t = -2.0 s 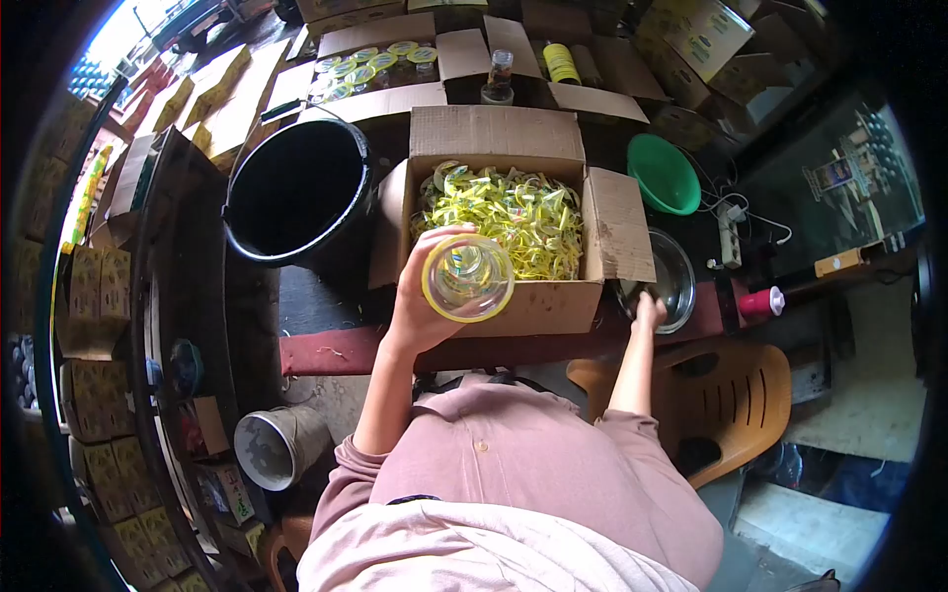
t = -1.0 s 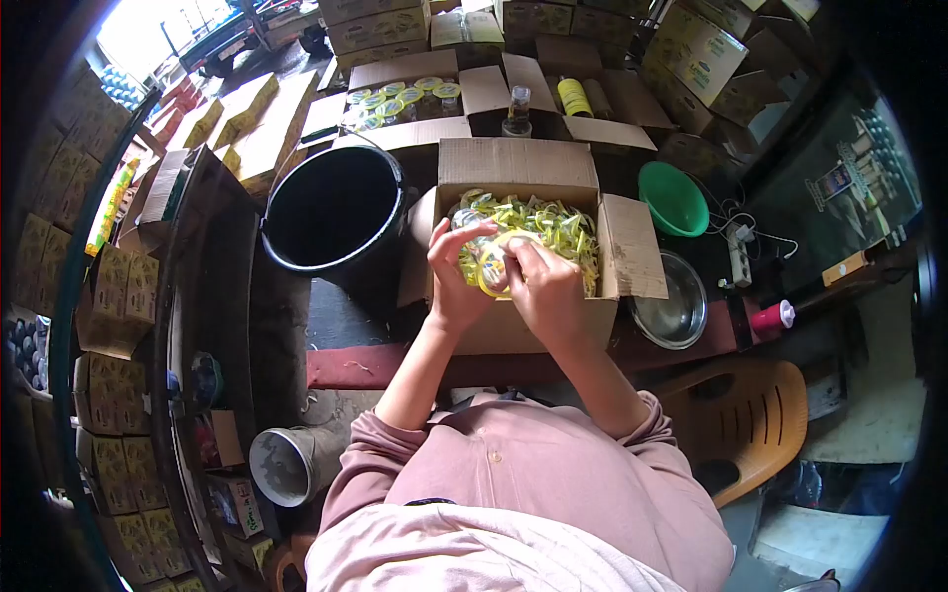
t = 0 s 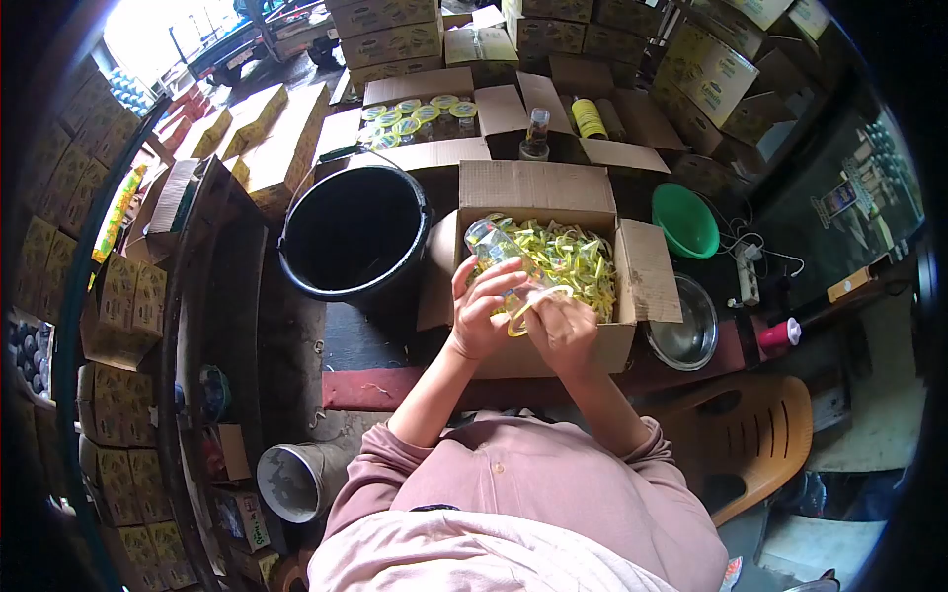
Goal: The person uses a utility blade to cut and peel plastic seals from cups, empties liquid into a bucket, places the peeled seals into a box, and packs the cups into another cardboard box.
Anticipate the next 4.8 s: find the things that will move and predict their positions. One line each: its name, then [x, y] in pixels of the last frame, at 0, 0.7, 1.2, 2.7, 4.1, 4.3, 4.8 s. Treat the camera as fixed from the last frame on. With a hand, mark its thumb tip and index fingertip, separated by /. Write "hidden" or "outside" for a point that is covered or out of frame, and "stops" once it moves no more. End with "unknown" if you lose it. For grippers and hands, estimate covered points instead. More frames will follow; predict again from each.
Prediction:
clear plastic cup with yellow rim: [505, 266] [489, 230] [490, 213] [459, 211] [543, 95] [535, 125] [540, 134]
metal utility blade: hidden [500, 238] [500, 225] [622, 227] hidden hidden hidden
left hand: [532, 299]/[501, 302] [511, 251]/[465, 226] [502, 227]/[471, 209] [455, 214]/[430, 194] [329, 230]/[320, 225] [330, 229]/[321, 224] [337, 230]/[326, 226]
right hand: [527, 305]/[526, 302] [541, 268]/[528, 255] [527, 249]/[518, 241] [545, 215]/[561, 188] [547, 86]/[558, 79] [532, 118]/[540, 107] [524, 147]/[549, 125]

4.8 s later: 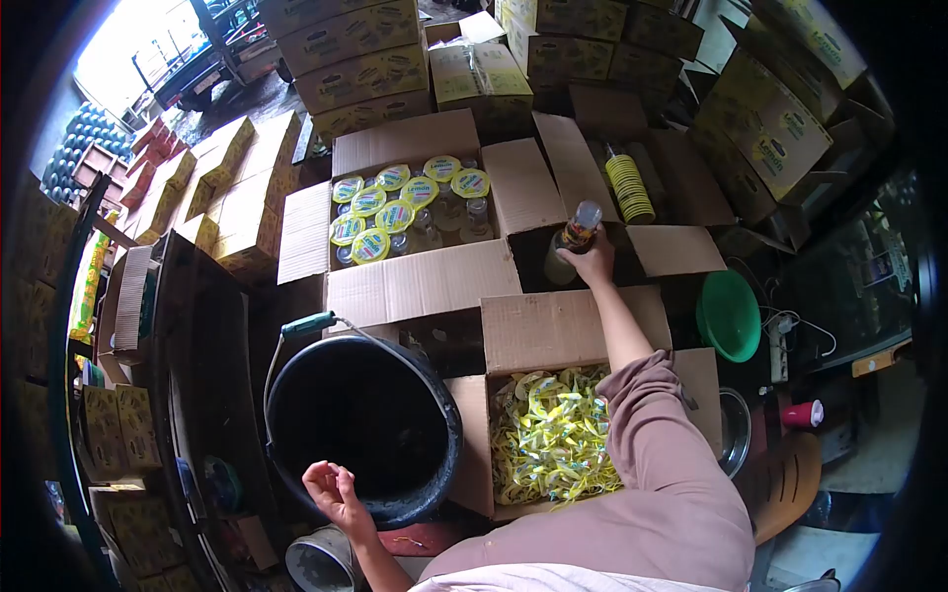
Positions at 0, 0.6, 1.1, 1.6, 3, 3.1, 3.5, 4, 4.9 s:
metal utility blade: hidden hidden hidden hidden [685, 404] [682, 390] [676, 375] [648, 376] [366, 550]
clear plastic cup with yellow printed seal: [477, 216] [477, 216] [469, 218] [483, 272] [490, 559] [449, 563] [364, 471] [368, 474] [383, 488]
left hand: [344, 471]/[326, 463] [346, 475]/[328, 468] [345, 478]/[329, 475] [268, 586]/[285, 546] [465, 569]/[491, 535] [442, 577]/[441, 536] [381, 475]/[353, 453] [397, 480]/[375, 461] [409, 506]/[380, 469]
right hand: [560, 250]/[593, 216] [513, 211]/[531, 196] [462, 217]/[483, 199] [505, 277]/[523, 243] [699, 427]/[701, 418] [705, 402]/[706, 394] [687, 395]/[690, 392] [656, 394]/[662, 374] [423, 524]/[392, 534]

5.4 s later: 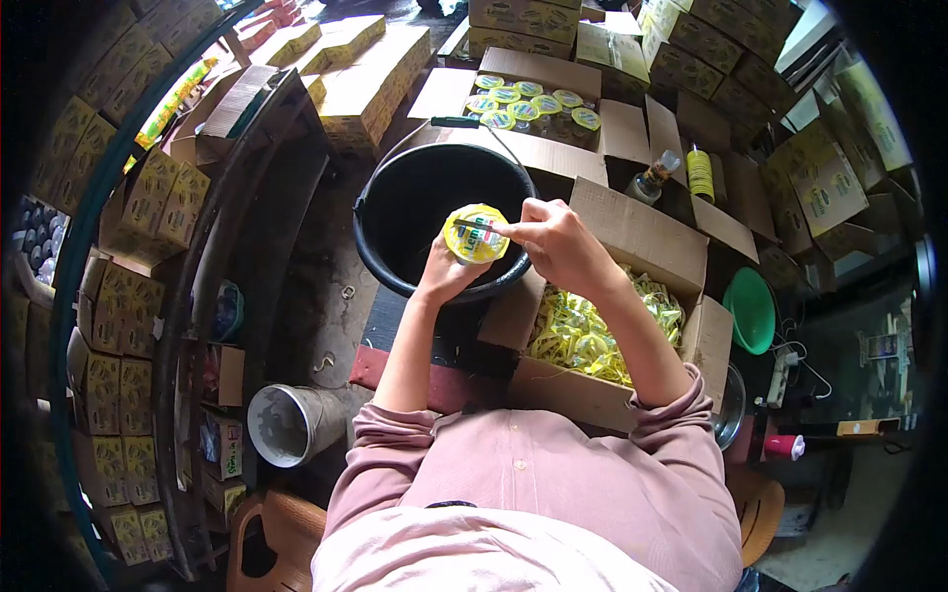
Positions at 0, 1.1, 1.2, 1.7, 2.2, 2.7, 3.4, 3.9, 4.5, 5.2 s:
metal utility blade: [476, 225] [479, 216] [476, 215] [474, 220] [473, 224] [509, 250] [620, 351] [634, 371] [667, 386] [718, 406]
clear plastic cup with yellow printed seal: [476, 235] [468, 228] [468, 227] [470, 229] [472, 229] [469, 226] [450, 247] [452, 203] [426, 252] [427, 255]
left hand: [495, 258]/[486, 217] [495, 245]/[456, 209] [496, 245]/[457, 208] [495, 246]/[458, 209] [493, 247]/[460, 210] [488, 243]/[457, 208] [471, 258]/[475, 221] [470, 221]/[478, 208] [444, 273]/[435, 241] [448, 282]/[428, 249]
right hand: [525, 238]/[500, 233] [508, 240]/[496, 224] [506, 240]/[492, 223] [499, 242]/[483, 227] [503, 245]/[489, 234] [539, 274]/[526, 258] [628, 378]/[633, 363] [641, 400]/[647, 387] [668, 416]/[677, 403] [704, 429]/[705, 418]

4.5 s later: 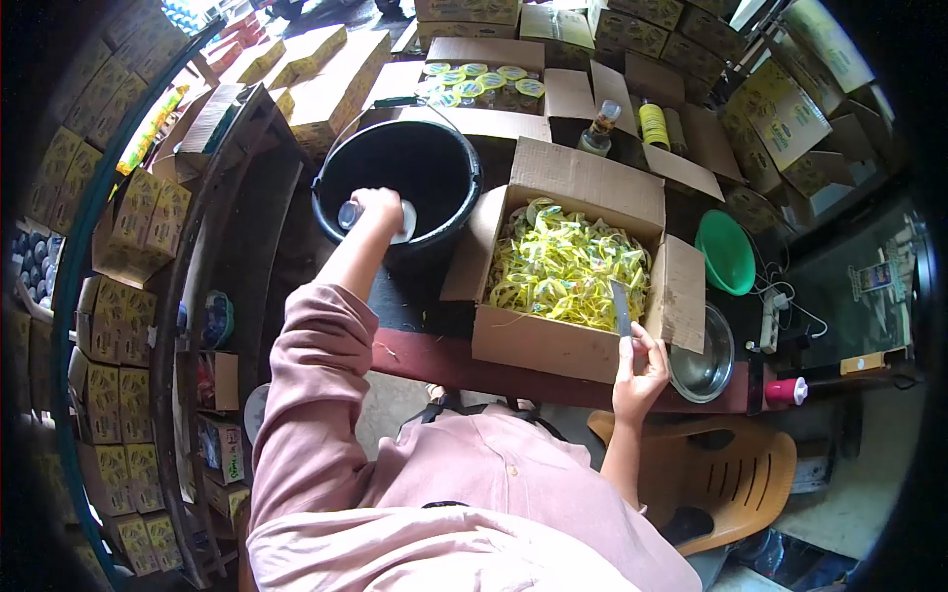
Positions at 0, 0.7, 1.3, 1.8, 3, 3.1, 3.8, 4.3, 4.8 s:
metal utility blade: [621, 308] [685, 326] [708, 327] [689, 315] [634, 243] [630, 240] [641, 252] hidden hidden
clear plastic cup with yellow printed seal: [378, 218] [378, 220] [397, 193] [403, 168] [601, 245] [602, 243] [613, 259] [611, 281] [625, 282]
left hand: [395, 234]/[386, 208] [399, 241]/[381, 216] [418, 204]/[396, 175] [421, 162]/[393, 145] [606, 283]/[596, 214] [605, 280]/[593, 210] [618, 296]/[612, 238] [622, 310]/[629, 271] [622, 303]/[648, 288]
right hand: [628, 340]/[636, 325] [673, 353]/[673, 341] [695, 352]/[703, 339] [680, 343]/[689, 325] [665, 261]/[658, 244] [660, 260]/[654, 241] [654, 263]/[655, 232] [653, 267]/[653, 236] [660, 255]/[665, 224]

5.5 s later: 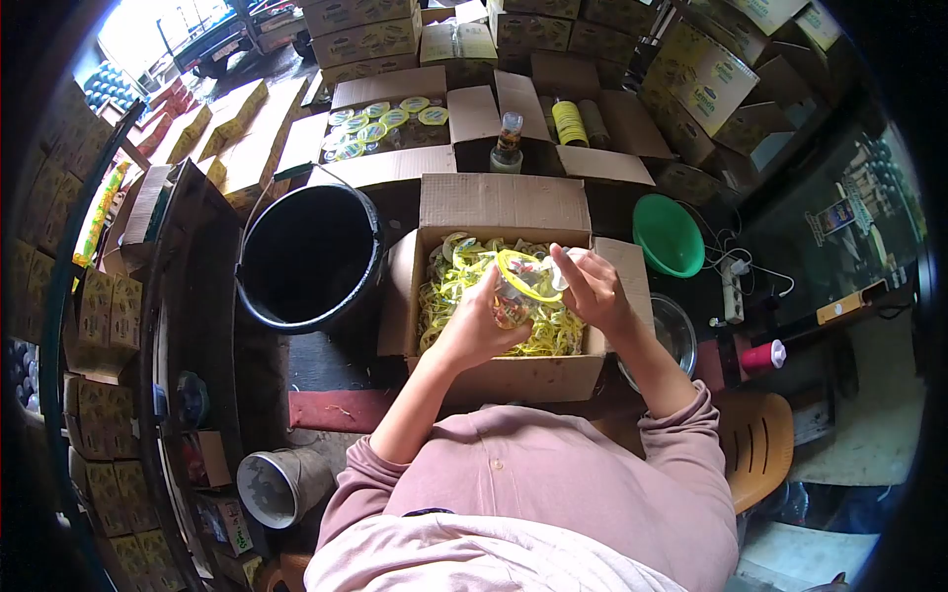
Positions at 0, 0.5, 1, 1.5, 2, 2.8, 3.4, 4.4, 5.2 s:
metal utility blade: hidden hidden hidden hidden hidden [532, 272] [531, 287] [587, 258] [565, 271]
clear plastic cup with yellow printed seal: [518, 295] [513, 304] [515, 302] [528, 323] [529, 337] [517, 311] [523, 332] [516, 293] [501, 280]
left hand: [529, 324]/[509, 269] [526, 331]/[526, 275] [526, 337]/[538, 286] [529, 361]/[556, 322] [495, 352]/[568, 337] [530, 336]/[536, 275] [508, 335]/[561, 314] [509, 332]/[502, 251] [509, 324]/[478, 242]
right hand: [563, 272]/[552, 240] [564, 279]/[551, 246] [567, 275]/[560, 242] [556, 285]/[555, 252] [544, 280]/[540, 253] [556, 264]/[550, 236] [540, 281]/[547, 247] [591, 273]/[598, 259] [556, 296]/[567, 282]

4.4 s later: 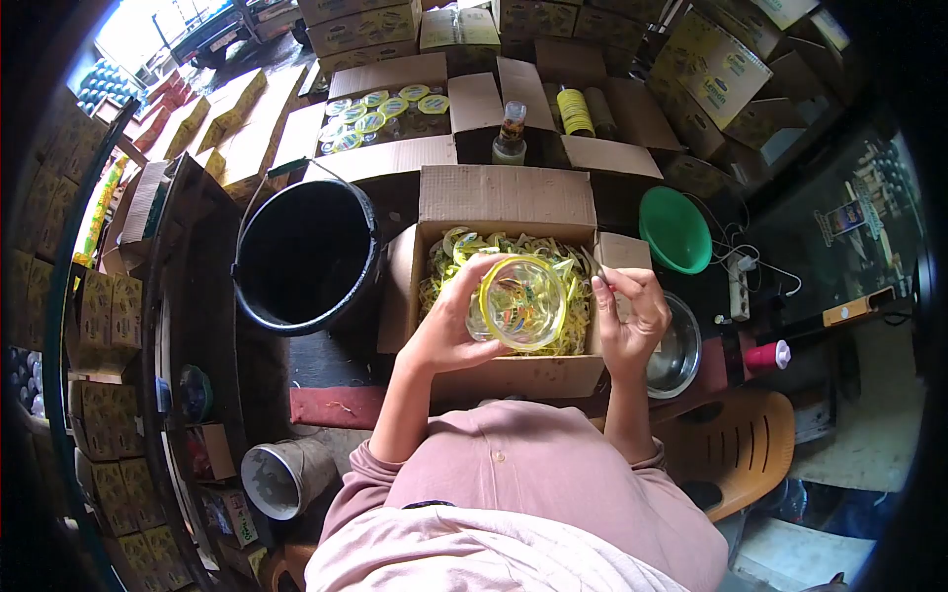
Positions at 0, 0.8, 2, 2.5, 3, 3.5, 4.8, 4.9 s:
metal utility blade: [592, 266] [568, 283] [556, 257] [571, 276] [565, 266] [570, 266] [572, 274] [570, 274]
clear plastic cup with yellow printed seal: [517, 302] [501, 290] [522, 307] [507, 282] [514, 288] [514, 293] [520, 300] [519, 300]
left hand: [509, 342]/[502, 257] [508, 334]/[477, 249] [526, 345]/[499, 266] [530, 325]/[503, 250] [525, 332]/[502, 256] [526, 339]/[512, 259] [524, 343]/[514, 268] [523, 343]/[513, 268]
right hand: [596, 282]/[604, 269] [558, 308]/[570, 295] [562, 290]/[564, 271] [564, 310]/[574, 301] [564, 299]/[569, 279] [568, 297]/[576, 284] [569, 308]/[577, 296] [568, 308]/[574, 293]

